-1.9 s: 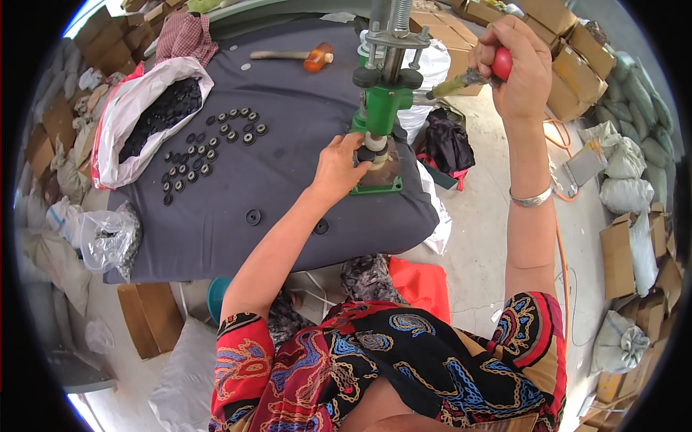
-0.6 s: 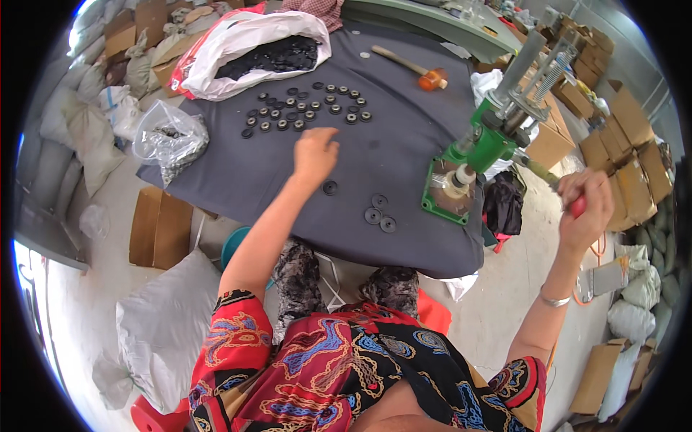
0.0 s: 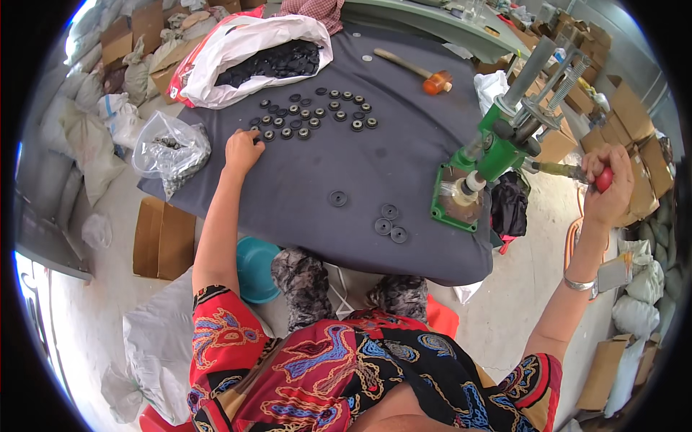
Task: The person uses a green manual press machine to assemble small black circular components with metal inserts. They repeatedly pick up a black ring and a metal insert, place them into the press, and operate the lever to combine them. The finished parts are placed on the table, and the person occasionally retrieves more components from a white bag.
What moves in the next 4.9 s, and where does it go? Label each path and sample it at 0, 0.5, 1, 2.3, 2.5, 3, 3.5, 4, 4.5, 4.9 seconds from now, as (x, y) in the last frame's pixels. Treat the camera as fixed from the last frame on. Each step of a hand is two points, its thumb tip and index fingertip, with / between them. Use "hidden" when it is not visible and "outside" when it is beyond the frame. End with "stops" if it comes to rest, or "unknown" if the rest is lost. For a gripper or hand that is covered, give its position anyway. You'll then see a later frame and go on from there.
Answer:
press lever with red knob: (569, 172) (566, 170) (567, 170) (570, 173) (568, 169) (569, 170) (530, 215) (563, 179) (569, 171) (570, 171)
black plastic ring: (256, 138) (293, 158) hidden (367, 127) (428, 169) (462, 185) (459, 185) hidden hidden hidden
black ring with metal insert: (304, 133) (304, 133) (304, 130) (366, 129) (427, 170) hidden hidden hidden hidden hidden
left hand: (257, 143)/(256, 131) (295, 161)/(293, 153) (306, 132)/(302, 121) (368, 132)/(367, 119) (423, 179)/(429, 160) (458, 194)/(463, 166) (458, 193)/(461, 160) (385, 134)/(374, 114) (375, 156)/(368, 134) (347, 134)/(363, 130)
right hand: (615, 151)/(603, 158) (615, 152)/(603, 158) (617, 153)/(605, 160) (618, 157)/(605, 163) (615, 149)/(602, 149) (612, 145)/(599, 150) (524, 263)/(520, 263) (609, 175)/(597, 186) (617, 154)/(606, 164) (622, 150)/(611, 161)

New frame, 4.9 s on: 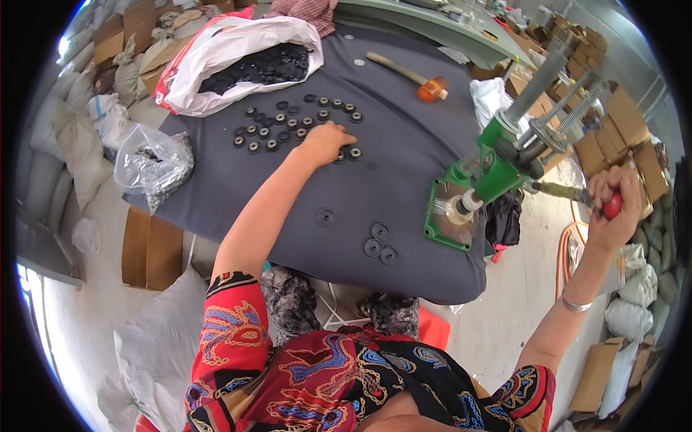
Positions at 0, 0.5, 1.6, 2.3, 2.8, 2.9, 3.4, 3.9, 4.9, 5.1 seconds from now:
press lever with red knob: (571, 193) (573, 192) (568, 189) (569, 189) (570, 179) (571, 178) (568, 198) (528, 236) (568, 186) (568, 185)
black ring with metal insert: (338, 157) (338, 157) (339, 161) (344, 165) (454, 200) (455, 204) (460, 206) hidden hidden hidden
black plastic ring: (283, 136) (283, 136) (283, 136) (283, 136) (283, 136) (283, 136) (283, 136) (283, 136) (311, 152) (316, 155)
left hand: (334, 145)/(351, 141) (321, 156)/(325, 145) (337, 163)/(340, 150) (338, 167)/(340, 154) (436, 205)/(442, 180) (438, 208)/(442, 182) (456, 211)/(455, 182) (420, 182)/(422, 162) (306, 157)/(300, 150) (324, 160)/(316, 148)
right hand: (627, 175)/(615, 185) (627, 175)/(614, 183) (622, 171)/(609, 177) (621, 168)/(608, 170) (618, 142)/(608, 152) (619, 141)/(607, 151) (616, 183)/(601, 187) (521, 285)/(518, 285) (621, 160)/(609, 165) (621, 158)/(608, 164)

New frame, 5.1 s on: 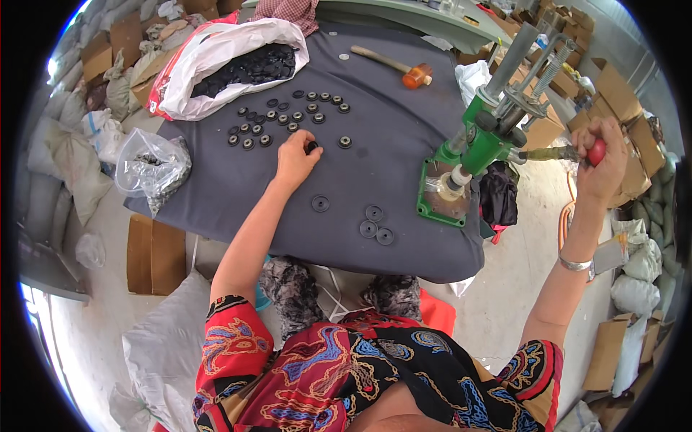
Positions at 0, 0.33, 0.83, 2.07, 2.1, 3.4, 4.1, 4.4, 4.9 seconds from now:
press lever with red knob: (556, 153) (556, 154) (555, 153) (551, 158) (551, 160) (553, 125) (558, 134) stops
black ring with metal insert: (345, 141) (345, 141) (343, 141) (443, 182) (443, 182) hidden hidden hidden hidden
black plastic ring: (310, 146) (305, 167) (340, 142) hidden hidden hidden hidden hidden hidden
left hand: (318, 150)/(311, 140) (306, 170)/(304, 158) (344, 145)/(346, 133) (445, 190)/(448, 161) (446, 189)/(448, 161) (352, 217)/(342, 189) (301, 186)/(291, 168) (303, 190)/(295, 176) (305, 190)/(296, 175)
right hand: (606, 122)/(593, 128) (606, 124)/(594, 129) (606, 122)/(595, 128) (600, 132)/(587, 137) (600, 140)/(586, 145) (593, 83)/(582, 85) (350, 102)/(350, 84) (319, 109)/(320, 94) (309, 142)/(314, 122)

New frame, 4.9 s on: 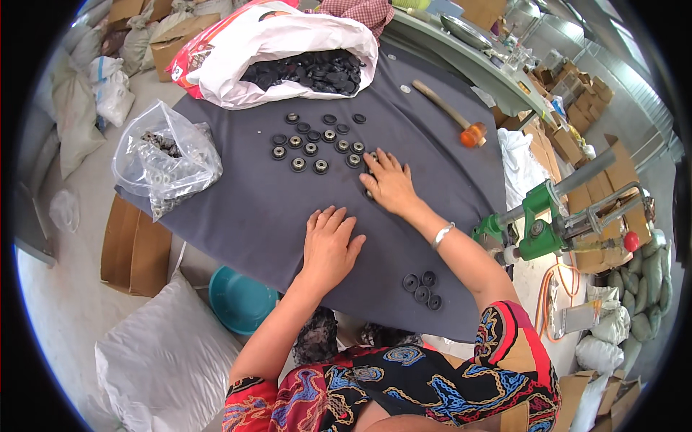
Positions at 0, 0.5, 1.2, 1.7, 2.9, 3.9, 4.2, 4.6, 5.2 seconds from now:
black plastic ring: hidden hidden hidden hidden hidden (265, 209) (273, 200) (283, 190) (263, 206)
left hand: (359, 238)/(352, 219) (361, 239)/(353, 221) (360, 242)/(354, 223) (361, 250)/(356, 226) (368, 252)/(362, 229) (270, 229)/(271, 220) (291, 206)/(286, 198) (283, 186)/(279, 186) (355, 244)/(355, 234)
right hand: (362, 178)/(368, 155) (329, 154)/(332, 132) (337, 147)/(341, 135) (298, 73)/(293, 67) (304, 85)/(299, 67) (323, 221)/(312, 200) (320, 238)/(321, 225) (334, 229)/(325, 224) (388, 237)/(382, 227)

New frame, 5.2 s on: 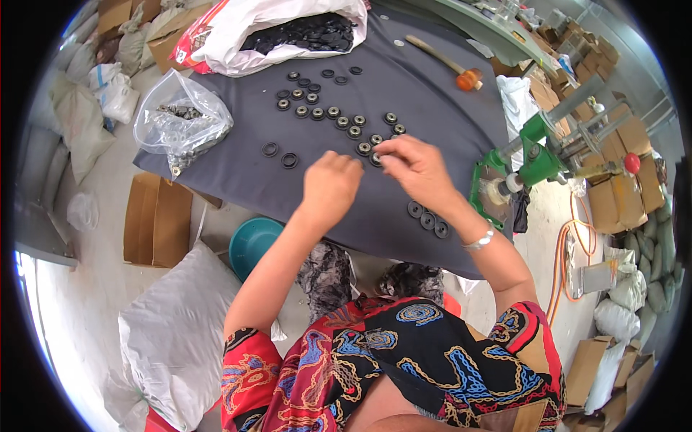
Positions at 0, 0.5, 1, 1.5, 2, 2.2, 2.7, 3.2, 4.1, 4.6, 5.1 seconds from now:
press lever with red knob: (598, 173) (598, 173) (599, 167) (590, 160) (592, 162) (586, 161) (589, 165) (583, 198) (589, 180) (589, 171) (590, 173)
black ring with metal insert: (376, 158) (376, 158) (374, 155) (376, 161) (381, 162) (383, 163) (489, 185) (488, 183) hidden hidden hidden
black plastic ring: (322, 175) (322, 175) (322, 175) (322, 175) (322, 175) (322, 175) (322, 175) (322, 175) (320, 176) (335, 182) (350, 188)
black plastic ring: hidden (368, 161) (365, 150) (373, 162) (379, 163) (381, 163) (490, 183) hidden hidden hidden hidden
left hand: (358, 175)/(357, 165) (370, 166)/(372, 151) (374, 164)/(375, 149) (373, 168)/(374, 155) (375, 166)/(373, 151) (384, 167)/(385, 150) (487, 194)/(490, 166) (490, 191)/(491, 162) (317, 182)/(319, 166) (344, 164)/(346, 155) (344, 193)/(348, 175)
right hand: (385, 160)/(378, 151) (629, 188)/(629, 176) (632, 172)/(634, 161) (640, 129)/(626, 117) (635, 137)/(623, 128) (635, 133)/(624, 132) (637, 140)/(625, 132) (620, 214)/(611, 212) (633, 172)/(622, 170) (633, 158)/(621, 155) (637, 160)/(624, 157)

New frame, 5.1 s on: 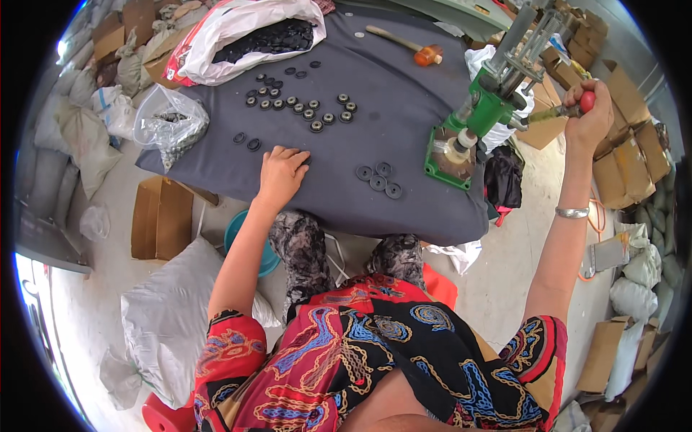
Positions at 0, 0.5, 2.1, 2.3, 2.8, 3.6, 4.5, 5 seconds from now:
press lever with red knob: (552, 112) (554, 112) (551, 112) (551, 125) (524, 162) (555, 114) stops
black ring with metal insert: (316, 125) (315, 125) (452, 146) (451, 146) hidden hidden hidden hidden
black plastic ring: (304, 161) (313, 127) (453, 144) (452, 144) hidden hidden hidden hidden
black plastic ring: (254, 144) (254, 144) (254, 144) (254, 144) (254, 144) (254, 144) (291, 147) (321, 132)
left hand: (304, 169)/(305, 153) (317, 130)/(316, 119) (451, 155)/(452, 127) (453, 154)/(451, 124) (413, 140)/(415, 120) (315, 142)/(316, 131) (297, 151)/(295, 139) (325, 138)/(322, 124)
right hand: (599, 82)/(583, 83) (600, 83)/(584, 84) (593, 78)/(577, 80) (594, 110)/(577, 112) (521, 205)/(517, 204) (594, 80)/(584, 87) (590, 76)/(579, 82) (594, 76)/(582, 81)

